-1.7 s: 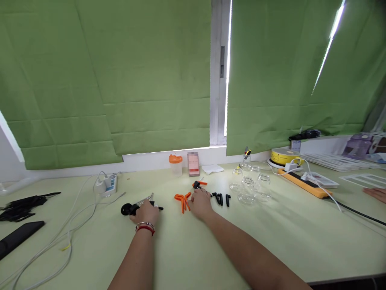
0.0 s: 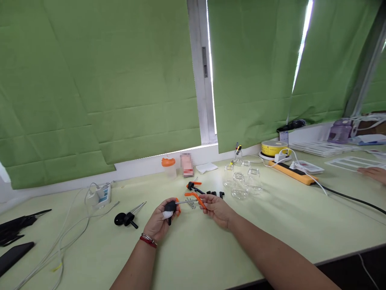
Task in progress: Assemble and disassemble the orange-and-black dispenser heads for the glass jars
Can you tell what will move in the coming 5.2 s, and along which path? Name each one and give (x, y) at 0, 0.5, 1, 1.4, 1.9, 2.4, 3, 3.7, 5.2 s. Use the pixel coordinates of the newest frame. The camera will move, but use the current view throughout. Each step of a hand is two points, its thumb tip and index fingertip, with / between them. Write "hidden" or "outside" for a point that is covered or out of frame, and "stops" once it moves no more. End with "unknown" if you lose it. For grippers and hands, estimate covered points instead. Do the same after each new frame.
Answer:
black dispenser head with white nozzle and metal tube: (171, 208) (171, 207) (172, 208) (178, 212) (183, 217) (184, 220) (167, 209) (169, 210) (193, 219)
orange L-shaped lever: (197, 197) (198, 197) (194, 201) (192, 204) (190, 210) (190, 214) (173, 202) (176, 203) (199, 213)
small metal pin: hidden hidden hidden hidden hidden hidden hidden (196, 213) (193, 202)
left hand: (174, 214)/(175, 200) (175, 212)/(175, 199) (176, 213)/(176, 199) (183, 217)/(184, 201) (190, 223)/(192, 209) (182, 210)/(192, 209) (167, 199)/(171, 199) (169, 200)/(175, 200) (190, 205)/(197, 209)
right hand: (202, 204)/(200, 197) (202, 204)/(199, 196) (201, 207)/(197, 200) (198, 215)/(194, 206) (198, 219)/(195, 209) (197, 221)/(194, 212) (200, 213)/(194, 209) (200, 220)/(199, 221) (194, 199)/(194, 196)

